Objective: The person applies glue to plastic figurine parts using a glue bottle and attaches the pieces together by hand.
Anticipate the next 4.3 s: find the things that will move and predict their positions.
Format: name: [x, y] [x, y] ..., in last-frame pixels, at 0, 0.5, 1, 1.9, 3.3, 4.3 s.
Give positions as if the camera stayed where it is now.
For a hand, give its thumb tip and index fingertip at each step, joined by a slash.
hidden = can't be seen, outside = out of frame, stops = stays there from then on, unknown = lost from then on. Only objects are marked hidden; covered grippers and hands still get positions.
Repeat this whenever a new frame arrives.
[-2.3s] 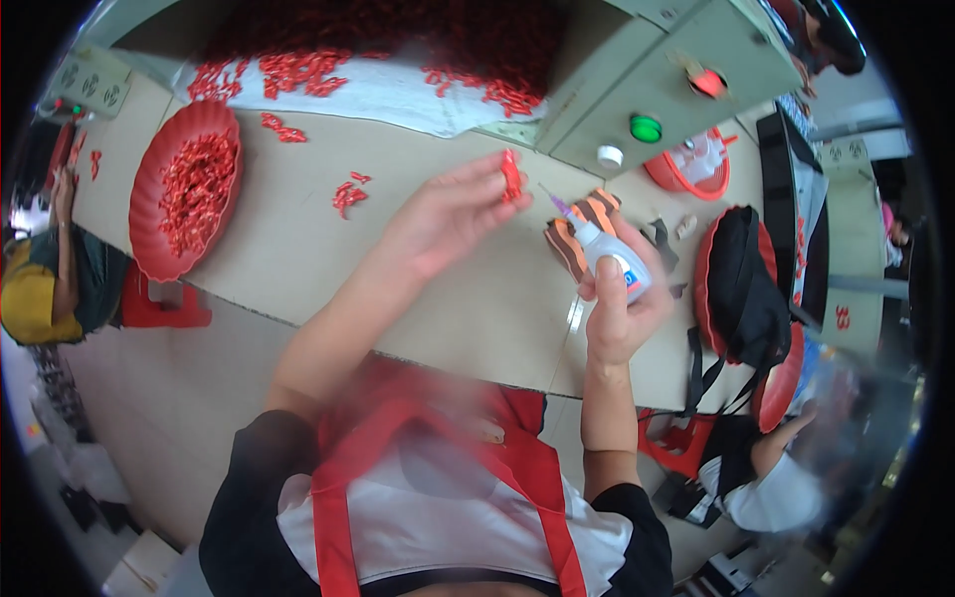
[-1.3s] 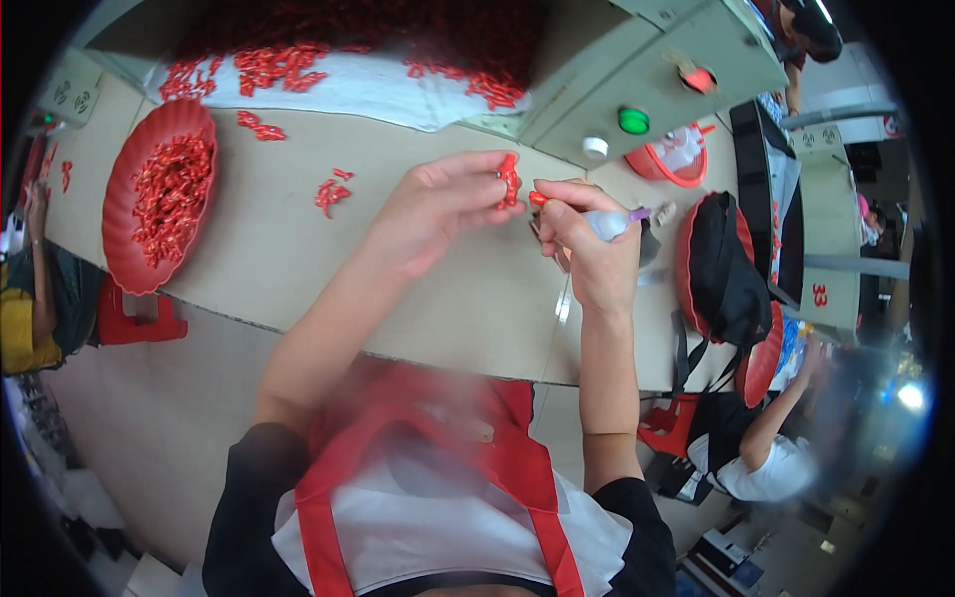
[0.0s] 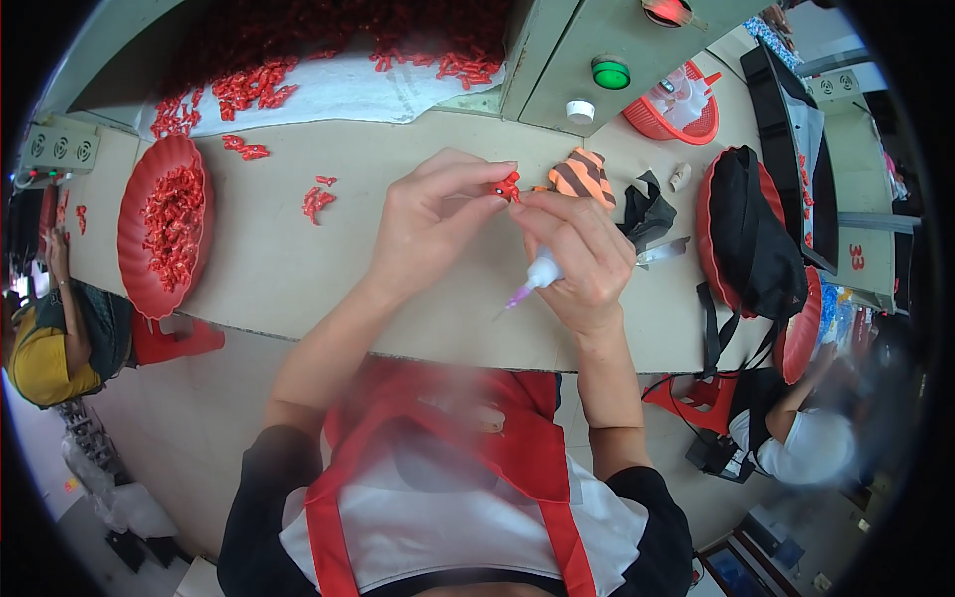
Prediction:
glue bottle with purple nozzle: [546, 269] [567, 244] [574, 230] [594, 211] [589, 207] [550, 185]
red plastic figurine body: [506, 187] [504, 186] [494, 198] [507, 201] [508, 203] [441, 198]
left hand: [495, 202]/[511, 168] [496, 204]/[510, 167] [481, 193]/[499, 174] [487, 191]/[511, 181] [485, 195]/[517, 190] [427, 181]/[469, 180]
right hand: [528, 223]/[529, 208] [524, 205]/[539, 193] [523, 207]/[533, 195] [535, 199]/[538, 188] [536, 196]/[535, 186] [514, 209]/[512, 199]

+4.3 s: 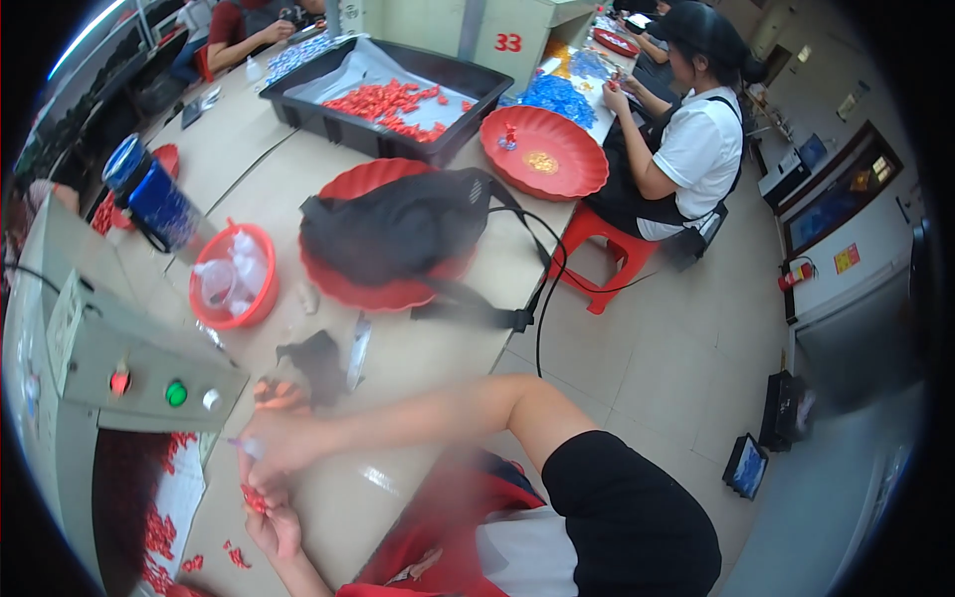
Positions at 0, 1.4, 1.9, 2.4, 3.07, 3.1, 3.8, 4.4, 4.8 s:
glue bottle with purple nozzle: [254, 446] [304, 379] [307, 373] [307, 377] [323, 417] [316, 424] [272, 441] stops
red plastic figurine body: [255, 500] [276, 479] [282, 467] [288, 457] [320, 484] [314, 489] [270, 497] stops
left hand: [241, 501]/[251, 476] [273, 462]/[268, 436] [267, 436]/[261, 409] [272, 412]/[265, 386] [314, 495]/[305, 475] [309, 499]/[300, 479] [266, 504]/[263, 488] [260, 507]/[258, 484] [257, 501]/[256, 479]
right hand: [256, 484]/[253, 477] [306, 407]/[300, 403] [310, 406]/[305, 399] [309, 409]/[305, 402] [323, 459]/[315, 454] [316, 464]/[308, 459] [269, 479]/[267, 474] stops

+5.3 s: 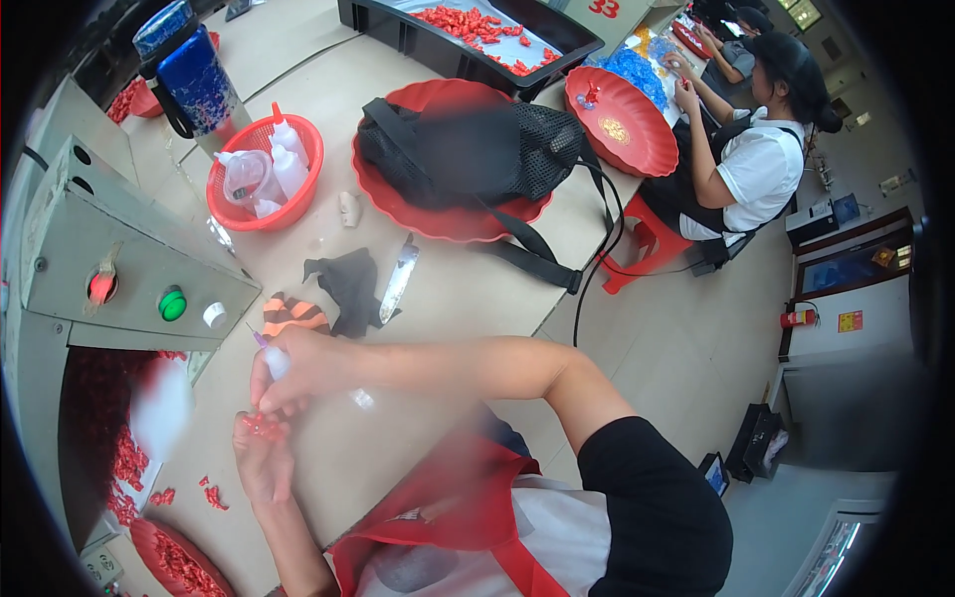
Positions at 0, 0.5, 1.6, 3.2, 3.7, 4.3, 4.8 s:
glue bottle with purple nozzle: [278, 363] [292, 341] [297, 345] [297, 362] [267, 364] [300, 420] [301, 418]
red plastic figurine body: [263, 427] [276, 397] [275, 401] [269, 415] [252, 425] [243, 399] [247, 399]
left hand: [258, 431]/[253, 420] [266, 407]/[270, 384] [259, 410]/[276, 384] [262, 422]/[258, 392] [240, 439]/[241, 409] [259, 412]/[238, 391] [263, 412]/[241, 392]
right hand: [265, 405]/[264, 401] [276, 381]/[274, 373] [277, 381]/[274, 372] [278, 377]/[273, 360] [277, 390]/[249, 363] [298, 425]/[267, 404] [299, 421]/[269, 405]

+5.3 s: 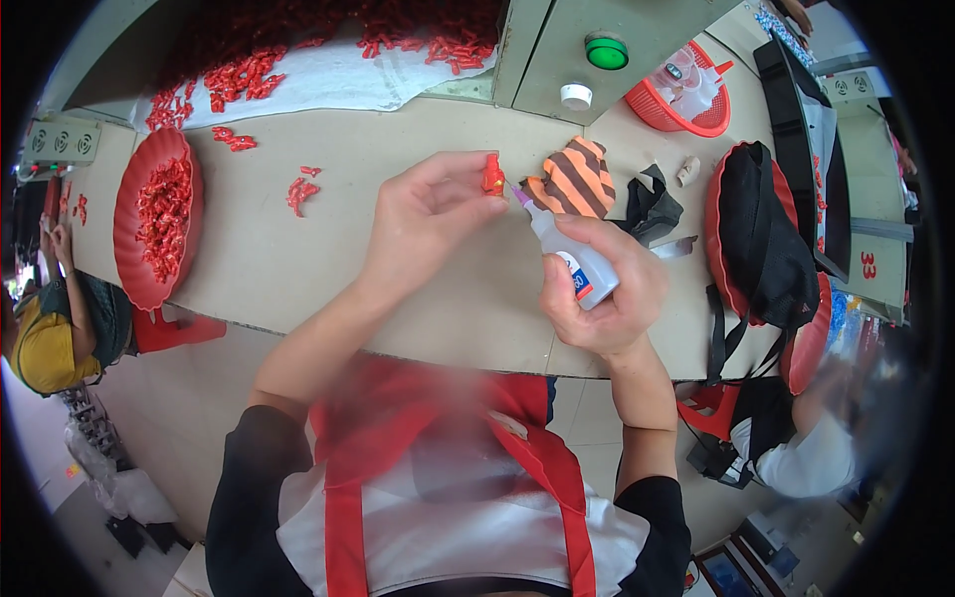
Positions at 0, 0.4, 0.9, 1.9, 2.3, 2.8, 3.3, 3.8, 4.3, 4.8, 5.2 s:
glue bottle with purple nozzle: [576, 264] [579, 264] [580, 267] [575, 269] [578, 267] [573, 262] [484, 191] [357, 139] [505, 258] [548, 365] [612, 304]
red plastic figurine body: [493, 176] [494, 176] [496, 178] [496, 179] [496, 179] [494, 177] [363, 204] [277, 231] [397, 243] [467, 305] [511, 290]
small red figurine limb: [310, 170] [310, 170] [310, 170] [310, 170] [310, 170] [310, 170] [310, 170] [342, 205] [403, 270] [480, 347] [529, 315]
right hand: [553, 259]/[576, 222] [556, 256]/[578, 223] [558, 261]/[578, 225] [553, 263]/[570, 231] [555, 261]/[574, 226] [553, 257]/[571, 222] [469, 195]/[470, 170] [334, 172]/[347, 156] [428, 271]/[445, 249] [497, 323]/[517, 320] [544, 306]/[549, 295]

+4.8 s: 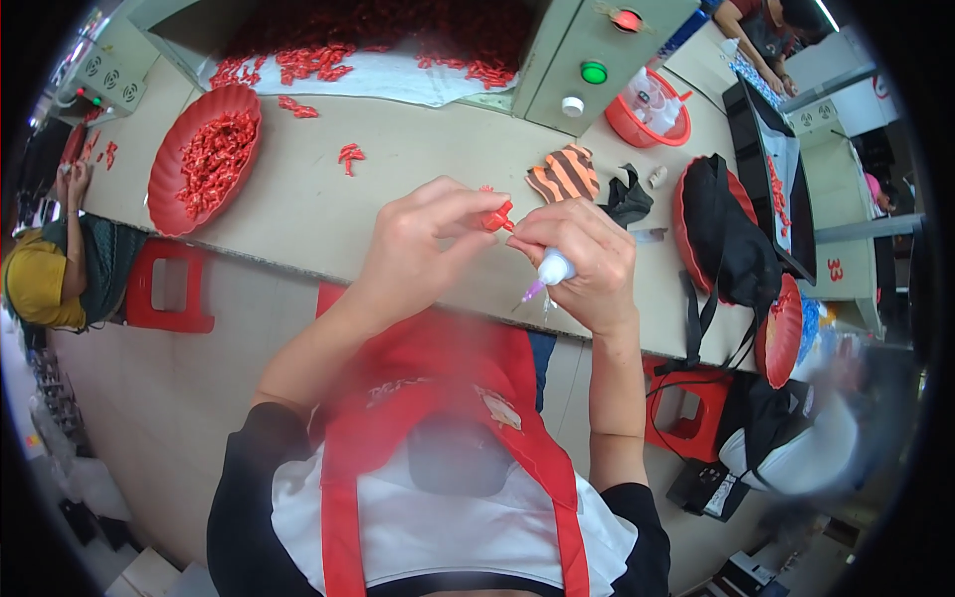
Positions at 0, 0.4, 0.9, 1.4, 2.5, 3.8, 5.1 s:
glue bottle with purple nozzle: [555, 269] [600, 230] [580, 227] [571, 213] outside [371, 152] [595, 209]
red plastic figurine body: [495, 218] [527, 214] [504, 189] [502, 186] [476, 150] hidden [528, 180]
small red figurine limb: [510, 227] [542, 219] [521, 198] [517, 190] outside hidden hidden
left hand: [485, 231]/[502, 197] [512, 224]/[532, 195] [499, 208]/[506, 176] [494, 201]/[508, 168] [471, 168]/[477, 143] [509, 225]/[513, 215] [516, 195]/[532, 161]
right hand: [516, 235]/[532, 227] [550, 229]/[552, 226] [531, 217]/[536, 203] [535, 201]/[529, 201] outside [375, 161]/[369, 148] [552, 196]/[560, 187]

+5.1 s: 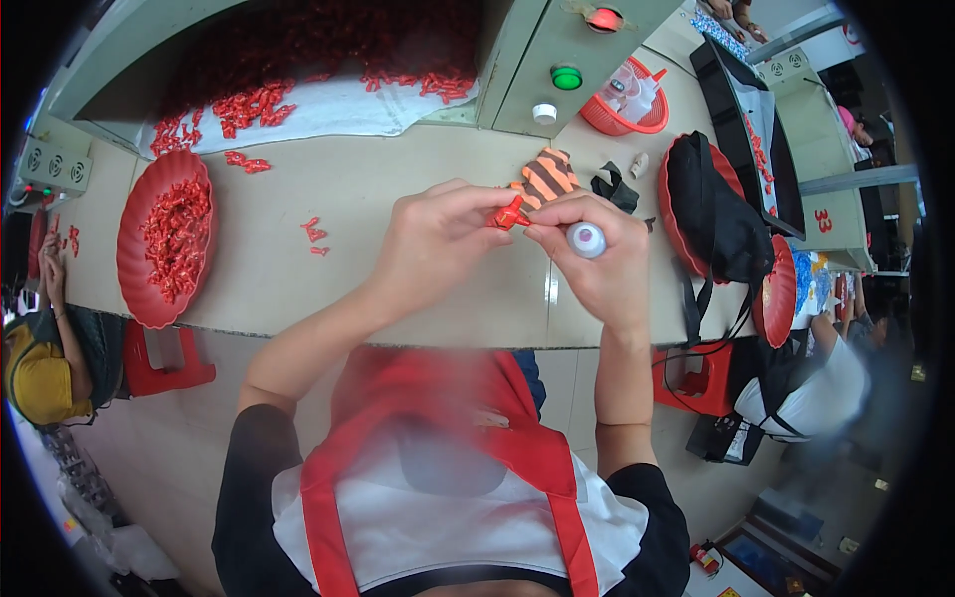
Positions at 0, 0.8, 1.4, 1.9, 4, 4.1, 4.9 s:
glue bottle with purple nozzle: [585, 239] [551, 201] [546, 197] [544, 198] [568, 190] [575, 191] [548, 210]
red plastic figurine body: [509, 215] [485, 206] [484, 204] [482, 203] [485, 185] [494, 182] [480, 187]
small red figurine limb: [524, 219] [501, 206] [499, 206] [497, 207] [507, 187] [517, 186] [495, 194]
left hand: [499, 234]/[510, 194] [480, 221]/[484, 193] [485, 220]/[487, 190] [483, 223]/[486, 192] [474, 179]/[493, 170] [476, 177]/[495, 167] [470, 203]/[487, 171]
right hand: [538, 230]/[545, 220] [507, 213]/[516, 200] [506, 213]/[509, 200] [502, 215]/[505, 200] [529, 190]/[530, 179] [534, 190]/[535, 179] [506, 205]/[508, 196]

